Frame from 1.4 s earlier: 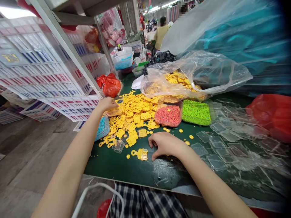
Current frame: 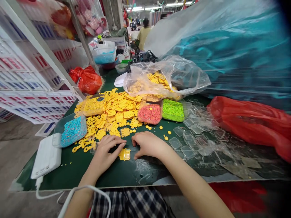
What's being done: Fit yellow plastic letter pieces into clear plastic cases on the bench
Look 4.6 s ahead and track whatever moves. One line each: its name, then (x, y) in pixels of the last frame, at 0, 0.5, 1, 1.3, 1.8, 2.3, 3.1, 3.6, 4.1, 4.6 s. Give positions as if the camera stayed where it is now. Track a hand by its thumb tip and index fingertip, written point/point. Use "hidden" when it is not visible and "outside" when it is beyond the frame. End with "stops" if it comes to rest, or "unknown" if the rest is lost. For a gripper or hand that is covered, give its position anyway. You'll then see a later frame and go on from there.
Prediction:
left hand: (123, 145)/(126, 144) (147, 108)/(146, 109) (148, 113)/(146, 114) (148, 112)/(145, 114) (149, 117)/(146, 119) (150, 116)/(148, 119) (150, 116)/(146, 117) (124, 154)/(124, 156) (126, 157)/(128, 158) (124, 155)/(125, 156)
right hand: (134, 161)/(133, 147) (133, 160)/(134, 147) (132, 161)/(134, 147) (133, 162)/(134, 149) (132, 162)/(133, 149) (132, 162)/(134, 148) (132, 162)/(134, 149) (130, 161)/(128, 158) (128, 158)/(130, 159) (130, 156)/(131, 159)

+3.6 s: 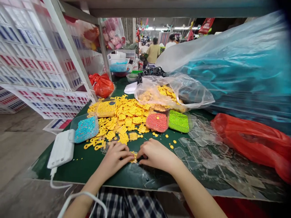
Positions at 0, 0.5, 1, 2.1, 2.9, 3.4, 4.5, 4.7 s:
left hand: (134, 156)/(133, 158) (136, 159)/(136, 160) (133, 156)/(134, 158) (175, 116)/(172, 116) (182, 120)/(179, 119) (132, 144)/(131, 145) (133, 160)/(133, 157) (130, 157)/(132, 155)
right hand: (140, 163)/(137, 160) (137, 160)/(138, 162) (139, 158)/(140, 162) (114, 179)/(123, 172) (109, 185)/(126, 169) (149, 128)/(148, 130) (175, 127)/(177, 128) (176, 122)/(177, 123)

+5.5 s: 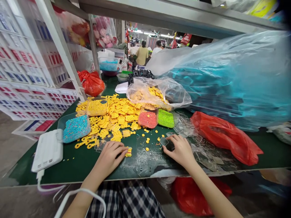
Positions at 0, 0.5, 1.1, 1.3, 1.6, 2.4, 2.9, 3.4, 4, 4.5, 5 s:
yellow slotted plastic piece with ring: (128, 152) (126, 152) (126, 152) (126, 151) (125, 151) (124, 152) (125, 149) (151, 97) hidden hidden hidden
clear square plastic case cover: (164, 142) (131, 140) (128, 149) (127, 150) (126, 151) (127, 152) (127, 149) (153, 98) hidden hidden hidden
left hand: (126, 151)/(128, 150) (128, 148)/(131, 133) (128, 155)/(130, 144) (126, 156)/(128, 146) (127, 157)/(128, 147) (126, 156)/(127, 150) (126, 155)/(127, 146) (124, 140)/(123, 134) (97, 125)/(98, 127) (106, 127)/(106, 128) (110, 130)/(111, 127)
right hand: (163, 145)/(165, 141) (134, 136)/(130, 146) (133, 141)/(133, 145) (134, 141)/(133, 142) (130, 149)/(131, 149) (127, 158)/(131, 152) (127, 155)/(133, 150) (151, 98)/(156, 105) (133, 128)/(132, 128) (128, 136)/(128, 135) (128, 139)/(129, 139)

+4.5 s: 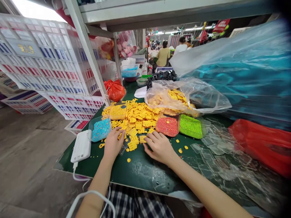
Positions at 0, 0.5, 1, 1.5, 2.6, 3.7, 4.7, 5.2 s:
yellow slotted plastic piece with ring: hidden hidden hidden (137, 140) (149, 146) (146, 150) stops
left hand: (124, 131)/(125, 132) (128, 134)/(130, 131) (117, 124)/(120, 126) (135, 139)/(134, 134) (143, 151)/(146, 150) (142, 153)/(145, 152) (132, 160)/(130, 159) (129, 140)/(128, 133)
right hand: (145, 143)/(145, 142) (144, 145)/(145, 146) (142, 151)/(138, 145) (139, 150)/(141, 150) (155, 150)/(150, 146) (148, 156)/(149, 151) (149, 153)/(150, 149) (152, 150)/(152, 147)

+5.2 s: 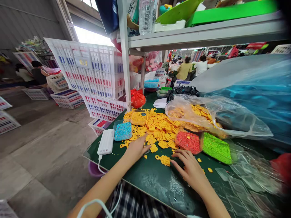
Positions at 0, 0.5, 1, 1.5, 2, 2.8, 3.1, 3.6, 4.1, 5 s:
left hand: (148, 146)/(148, 138) (125, 123)/(124, 123) (127, 126)/(124, 127) (138, 126)/(136, 126) (164, 149)/(163, 151) (171, 159)/(172, 157) (140, 127)/(139, 129) (130, 130)/(127, 131) unknown
right hand: (172, 161)/(171, 158) (174, 159)/(173, 158) (174, 159)/(174, 159) (171, 163)/(171, 159) (171, 163)/(171, 157) (169, 162)/(170, 158) (169, 163)/(170, 159) (168, 164)/(171, 159) (168, 165)/(171, 158) (166, 165)/(169, 158)

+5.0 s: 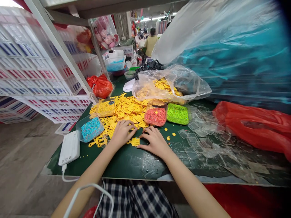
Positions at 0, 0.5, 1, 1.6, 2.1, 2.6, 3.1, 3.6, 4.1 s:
left hand: (137, 130)/(136, 130) (141, 127)/(139, 128) (142, 126)/(140, 128) (138, 122)/(137, 124) (140, 127)/(138, 128) (138, 136)/(137, 137) (140, 139)/(139, 140) (136, 133)/(135, 132) unknown

